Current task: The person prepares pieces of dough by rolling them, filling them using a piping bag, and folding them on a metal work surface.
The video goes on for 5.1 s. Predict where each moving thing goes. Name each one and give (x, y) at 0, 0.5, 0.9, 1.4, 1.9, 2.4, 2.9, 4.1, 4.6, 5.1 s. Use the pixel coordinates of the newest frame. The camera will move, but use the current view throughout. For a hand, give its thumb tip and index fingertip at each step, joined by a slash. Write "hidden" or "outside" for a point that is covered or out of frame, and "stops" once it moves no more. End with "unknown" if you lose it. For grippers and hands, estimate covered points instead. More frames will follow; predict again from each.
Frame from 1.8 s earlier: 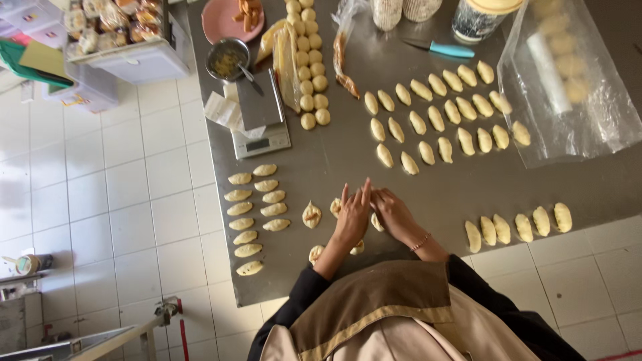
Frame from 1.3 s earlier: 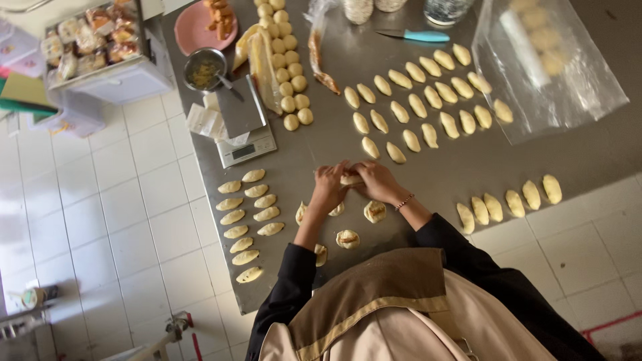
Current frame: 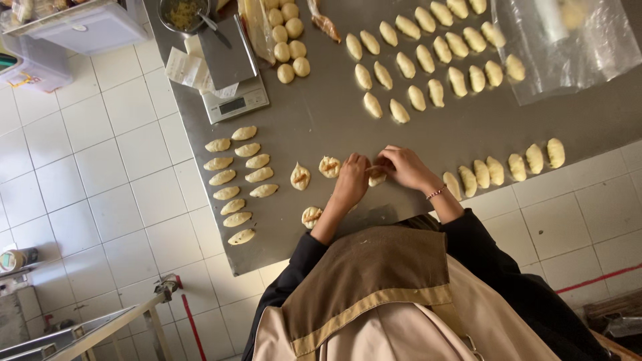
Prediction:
filled dough piece: (376, 176) (370, 178) (372, 181) (372, 180) (377, 201) (429, 181) (436, 184) stops
left hand: (368, 169)/(367, 165) (374, 200)/(369, 185) (373, 199)/(362, 182) (374, 205)/(371, 186) (371, 210)/(370, 181) (339, 188)/(333, 173) (339, 195)/(344, 184) (353, 222)/(345, 205) (350, 227)/(345, 210) (347, 215)/(345, 195)
right hand: (382, 166)/(380, 161) (378, 189)/(376, 181) (383, 195)/(381, 184) (379, 205)/(377, 187) (376, 213)/(380, 186) (422, 189)/(430, 177) (368, 190)/(369, 176) (352, 220)/(352, 203) (354, 224)/(351, 208) (354, 219)/(353, 195)

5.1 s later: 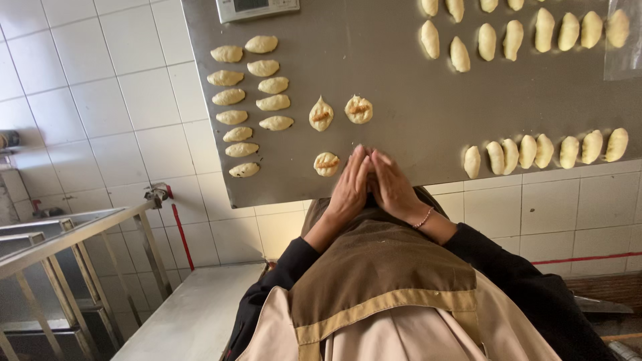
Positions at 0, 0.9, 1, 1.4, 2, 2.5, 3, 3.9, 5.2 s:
filled dough piece: (369, 165) (453, 164) (450, 165) (459, 166) stops
filled dough piece: (326, 163) (326, 163) (326, 163) (325, 166) (325, 165) (335, 169) (340, 177) (435, 166) (434, 166)
left hand: (362, 175)/(365, 154) (356, 181)/(364, 159) (354, 180)/(360, 161) (317, 169)/(317, 152) (327, 166)/(327, 162) (340, 194)/(332, 177) (342, 198)/(338, 181) (330, 169)/(316, 151) (365, 161)/(363, 135)
right hand: (369, 180)/(375, 156) (442, 167)/(450, 152) (434, 162)/(439, 148) (333, 161)/(331, 143) (333, 167)/(333, 161) (343, 197)/(340, 179) (348, 200)/(342, 186) (418, 168)/(431, 152) (371, 155)/(370, 138)

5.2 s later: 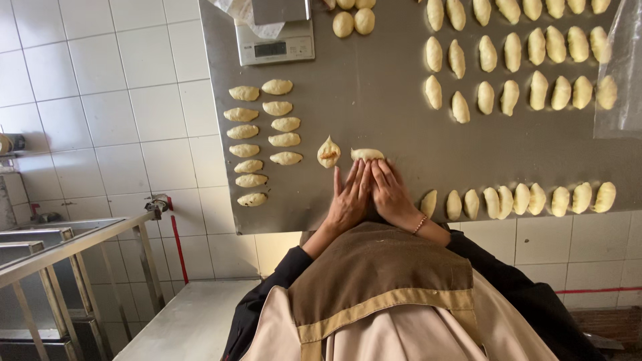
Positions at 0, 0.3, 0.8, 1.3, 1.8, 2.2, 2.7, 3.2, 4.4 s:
filled dough piece: (367, 154) (368, 151) (370, 161) (378, 182) (447, 171) stops
filled dough piece: (328, 153) (328, 153) (328, 153) (328, 153) (337, 147) (339, 156) (338, 154) (340, 167) (437, 173)
left hand: (366, 190)/(366, 166) (365, 180)/(360, 158) (367, 172)/(364, 148) (321, 181)/(319, 166) (334, 151)/(332, 132) (337, 162)/(334, 154) (340, 178)/(333, 161) (331, 175)/(325, 161) (446, 177)/(447, 160)
right hand: (372, 185)/(372, 169) (372, 182)/(371, 161) (372, 172)/(380, 149) (381, 191)/(385, 174) (358, 143)/(360, 125) (343, 156)/(344, 150) (349, 174)/(346, 160) (347, 171)/(347, 154) (448, 98)/(461, 77)

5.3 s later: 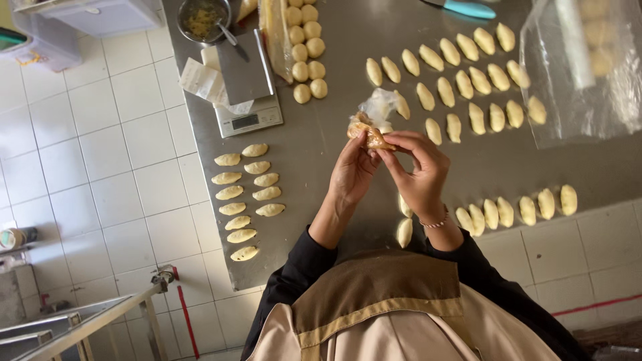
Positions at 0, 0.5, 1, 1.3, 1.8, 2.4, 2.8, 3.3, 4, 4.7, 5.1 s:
piping bag with orange filling: (371, 125) (370, 163) (369, 161) (370, 162) (371, 167) (367, 164) (355, 176) (366, 161) outside stops
dough ball: hidden hidden hidden hidden hidden hidden hidden (304, 66) (304, 66) (308, 75) (295, 154)
dough ball: hidden hidden hidden hidden hidden hidden hidden (320, 62) (320, 62) (310, 65) (303, 134)
dough ball: hidden hidden hidden hidden hidden hidden hidden hidden hidden (311, 90) (316, 153)
left hand: (358, 132)/(370, 129) (372, 161)/(383, 166) (369, 164)/(377, 167) (371, 165)/(379, 166) (370, 167)/(380, 170) (357, 172)/(365, 167) (347, 199)/(362, 205) (353, 201)/(352, 190) (309, 200)/(307, 189) (294, 205)/(293, 193) (309, 176)/(294, 159)
right hand: (380, 149)/(387, 134) (396, 180)/(402, 174) (410, 201)/(418, 198) (421, 200)/(422, 193) (385, 186)/(396, 178) (536, 179)/(538, 178) (560, 197)/(585, 191) (364, 184)/(378, 155) (340, 20)/(355, 7) (316, 95)/(320, 95) (324, 209)/(311, 186)

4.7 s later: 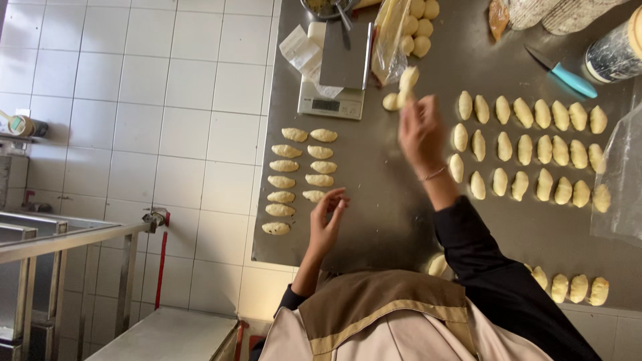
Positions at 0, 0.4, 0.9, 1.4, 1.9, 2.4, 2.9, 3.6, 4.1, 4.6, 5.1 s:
dough ball: (406, 84) (364, 154) (364, 153) (354, 156) (355, 139) stops
dough ball: (410, 75) (375, 137) (375, 137) (428, 121) (418, 130) stops
dough ball: (404, 99) (384, 160) (384, 160) (384, 160) (383, 157) (382, 153) (412, 123) (389, 146) stops
dough ball: hidden (380, 178) (378, 175) (378, 175) (375, 173) (372, 170) (365, 191) (365, 193) (339, 180) (358, 170) (356, 178)
dough ball: hidden (400, 188) (397, 185) (397, 185) (397, 185) (397, 185) (397, 185) (397, 185) (442, 168) (398, 169) (392, 177)
left hand: (342, 202)/(344, 190) (363, 179)/(358, 158) (365, 153)/(358, 147) (349, 150)/(345, 148) (363, 160)/(358, 138) (375, 176)/(366, 159) (372, 208)/(358, 196) (371, 170)/(368, 146) (345, 189)/(340, 173) (361, 189)/(356, 164) (385, 202)/(379, 173)
right hand: (403, 106)/(408, 107) (363, 215)/(361, 189) (384, 153)/(384, 124) (430, 120)/(423, 97) (361, 155)/(361, 137) (375, 148)/(382, 143) (417, 113)/(418, 103) (397, 160)/(399, 145) (430, 175)/(431, 164) (360, 194)/(360, 172) (391, 179)/(396, 168)

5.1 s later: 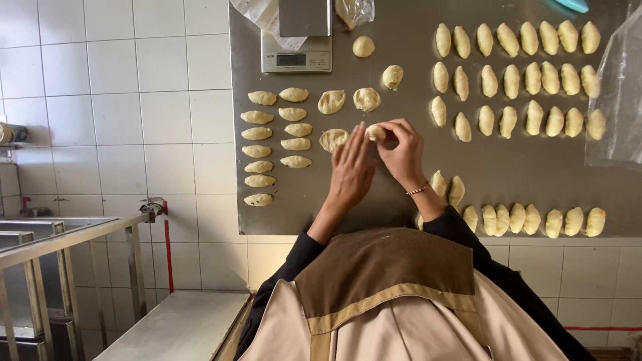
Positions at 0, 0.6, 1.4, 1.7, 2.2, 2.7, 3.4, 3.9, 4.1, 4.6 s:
dough ball: (363, 46) (363, 46) (363, 46) (365, 57) (414, 133) stops
dough ball: (392, 76) (397, 79) (410, 93) stops
clump of dough balls: hidden hidden outside outside outside outside outside (368, 165) (376, 171) (399, 163)
dough ball: hidden hidden hidden hidden hidden hidden hidden (353, 166) (349, 181) (347, 179)
left hand: (372, 161)/(362, 131) (355, 137)/(337, 117) (371, 107)/(360, 79) (348, 120)/(341, 99) (400, 161)/(414, 132) (349, 139)/(332, 116) (326, 158)/(316, 139) (361, 176)/(359, 151) (359, 191)/(356, 173) (351, 188)/(351, 172)
right hand: (376, 135)/(380, 123) (393, 88)/(409, 67) (435, 77)/(437, 77) (360, 56)/(366, 50) (419, 160)/(411, 151) (447, 34)/(447, 27) outside (357, 159)/(362, 149) (377, 155)/(383, 149) (377, 203)/(383, 175)

